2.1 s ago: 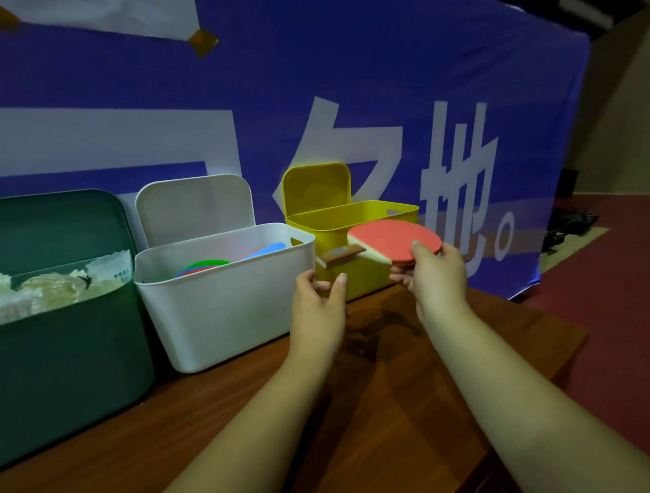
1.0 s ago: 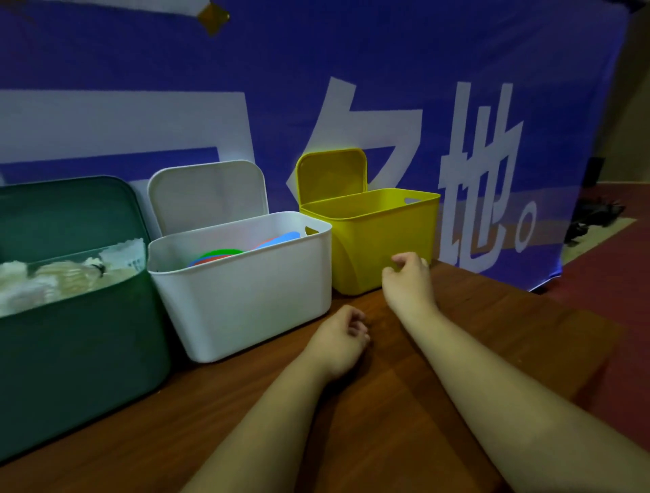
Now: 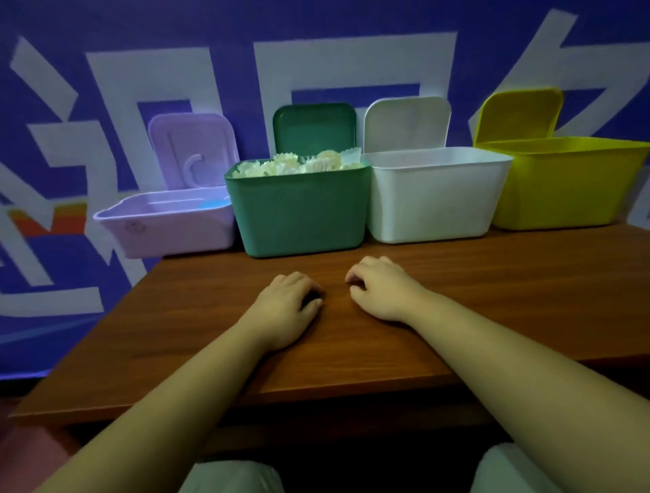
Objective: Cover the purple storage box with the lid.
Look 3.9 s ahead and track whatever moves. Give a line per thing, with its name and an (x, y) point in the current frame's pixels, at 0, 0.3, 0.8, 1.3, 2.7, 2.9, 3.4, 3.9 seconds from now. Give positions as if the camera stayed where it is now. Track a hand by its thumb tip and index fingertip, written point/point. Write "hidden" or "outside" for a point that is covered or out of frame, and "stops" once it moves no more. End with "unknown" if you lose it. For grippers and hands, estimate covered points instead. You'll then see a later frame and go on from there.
purple lid with handle: (194, 152) (194, 152) (194, 152) (194, 152) (173, 118) (162, 104) (157, 144) (165, 196)
left hand: (323, 299)/(322, 288) (318, 293)/(313, 278) (313, 300)/(306, 281) (228, 175)/(221, 178) (98, 139)/(109, 153) (103, 118)/(126, 146) (96, 142)/(112, 154) (117, 192)/(119, 208)
right hand: (351, 286)/(345, 281) (336, 271)/(331, 263) (352, 279)/(343, 268) (286, 138)/(279, 147) (179, 71)/(172, 68) (182, 54)/(174, 48) (184, 87)/(181, 78) (203, 166)/(214, 169)

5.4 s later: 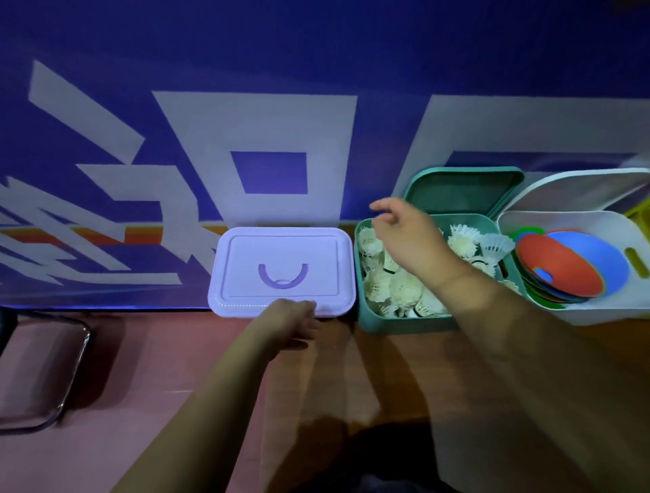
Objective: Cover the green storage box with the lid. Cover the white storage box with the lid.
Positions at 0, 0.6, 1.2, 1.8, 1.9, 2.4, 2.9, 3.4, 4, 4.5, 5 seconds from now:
green lid: (463, 191) (475, 193) (475, 186) (459, 259) (456, 262) (450, 264) (446, 262) (439, 263) stops
white lid: (577, 191) (577, 191) (577, 191) (577, 191) (577, 191) (577, 191) (577, 191) (577, 191) (577, 191) (577, 191) (561, 190)
left hand: (313, 302)/(313, 318) (384, 297)/(386, 296) (336, 245)/(353, 255) (382, 296)/(373, 286) (381, 297)/(371, 283) (382, 289)/(367, 279) (380, 294)/(365, 283) (372, 306)/(368, 294) (382, 305)/(372, 281) (455, 305)/(452, 285) (499, 303)/(490, 289)
right hand: (383, 222)/(370, 210) (469, 189)/(469, 176) (576, 136)/(566, 142) (531, 265)/(529, 238) (525, 269)/(526, 242) (517, 273)/(516, 254) (513, 273)/(510, 250) (507, 273)/(505, 247) (509, 280)/(510, 253) (578, 230)/(567, 205) (575, 196)/(570, 181)

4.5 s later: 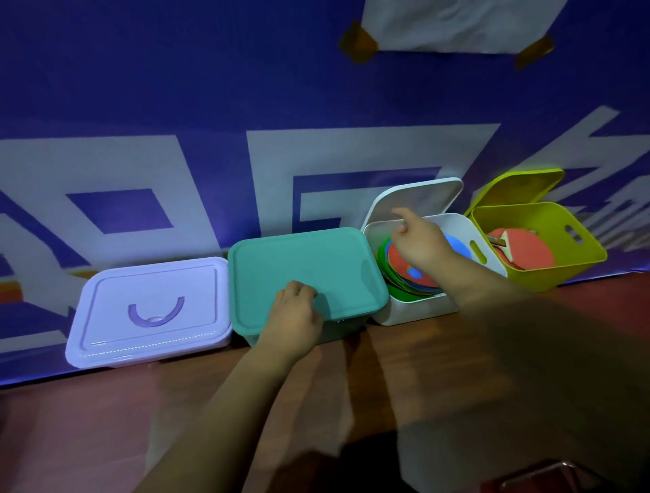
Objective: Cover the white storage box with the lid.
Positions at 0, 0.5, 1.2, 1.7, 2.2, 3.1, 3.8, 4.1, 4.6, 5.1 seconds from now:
white lid: (414, 199) (422, 199) (441, 204) (437, 252) (436, 254) (433, 252) (424, 251) (421, 252) (423, 240) (432, 246)
left hand: (310, 313)/(310, 294) (350, 305)/(346, 293) (394, 215)/(390, 228) (414, 293)/(412, 303) (419, 294)/(405, 303) (417, 305)/(405, 305) (415, 281)/(388, 264) (399, 272)/(381, 259) (375, 233)/(375, 237) (420, 260)/(393, 252)
right hand: (401, 231)/(394, 212) (403, 204)/(399, 192) (525, 188)/(525, 186) (502, 259)/(498, 243) (498, 269)/(496, 248) (497, 278)/(489, 276) (495, 271)/(496, 263) (477, 277)/(481, 268) (492, 255)/(493, 266) (507, 253)/(499, 257)

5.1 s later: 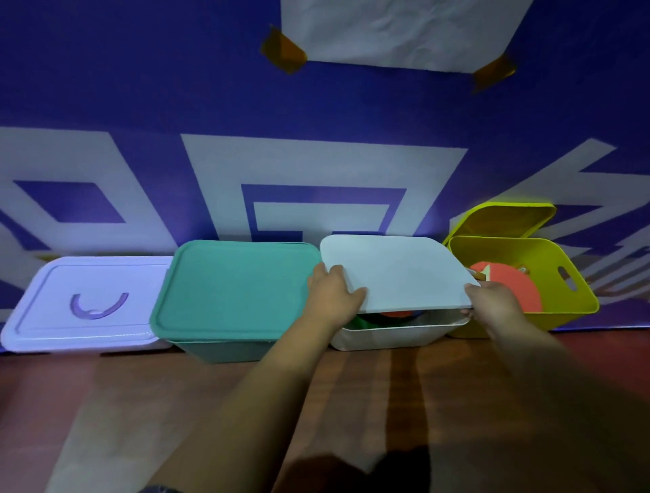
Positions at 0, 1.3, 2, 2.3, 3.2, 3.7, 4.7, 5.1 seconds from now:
left hand: (364, 287)/(341, 274) (377, 322)/(351, 294) (359, 328)/(343, 314) (365, 326)/(356, 306) (365, 329)/(394, 297) (367, 328)/(395, 295) (370, 334)/(400, 303) (396, 324)/(391, 302)
right hand: (470, 291)/(463, 294) (464, 295)/(469, 282) (463, 303)/(465, 288) (467, 309)/(465, 292) (459, 309)/(470, 306) (460, 310)/(464, 321) (462, 316)/(458, 310) (456, 293)/(457, 277)

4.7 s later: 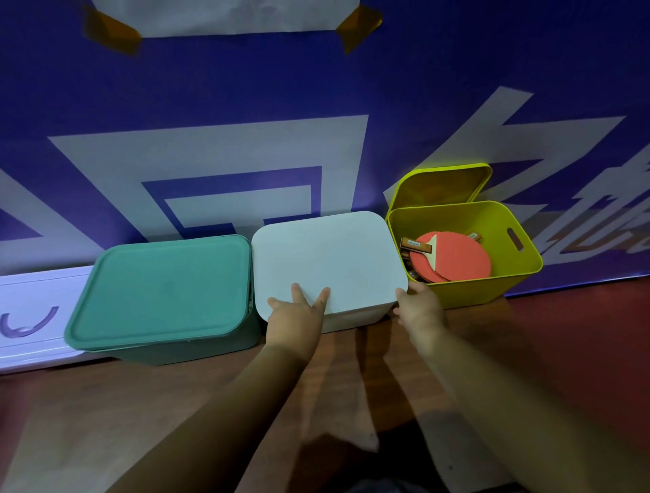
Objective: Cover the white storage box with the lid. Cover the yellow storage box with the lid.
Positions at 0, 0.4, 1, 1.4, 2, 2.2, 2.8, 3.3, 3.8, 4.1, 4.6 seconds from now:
yellow lid: (441, 186) (441, 186) (441, 186) (441, 186) (460, 181) (464, 182) (500, 165) (515, 184) (480, 227) (484, 244) (478, 251)
left hand: (295, 320)/(327, 285) (323, 308)/(320, 285) (321, 311)/(314, 276) (316, 308)/(312, 283) (374, 293)/(359, 281) (409, 292)/(395, 269) (466, 295)/(471, 292) (469, 305)/(479, 302) (463, 288)/(472, 286) (443, 292)/(434, 253) (431, 300)/(422, 276)
right hand: (397, 291)/(394, 285) (383, 269)/(386, 252) (354, 253)/(377, 223) (379, 222)/(379, 208) (437, 186)/(424, 167) (439, 183)/(431, 174) (573, 108)/(565, 119) (596, 157)/(601, 158) (567, 233)/(550, 220) (553, 258)/(542, 244) (547, 261)/(542, 240)

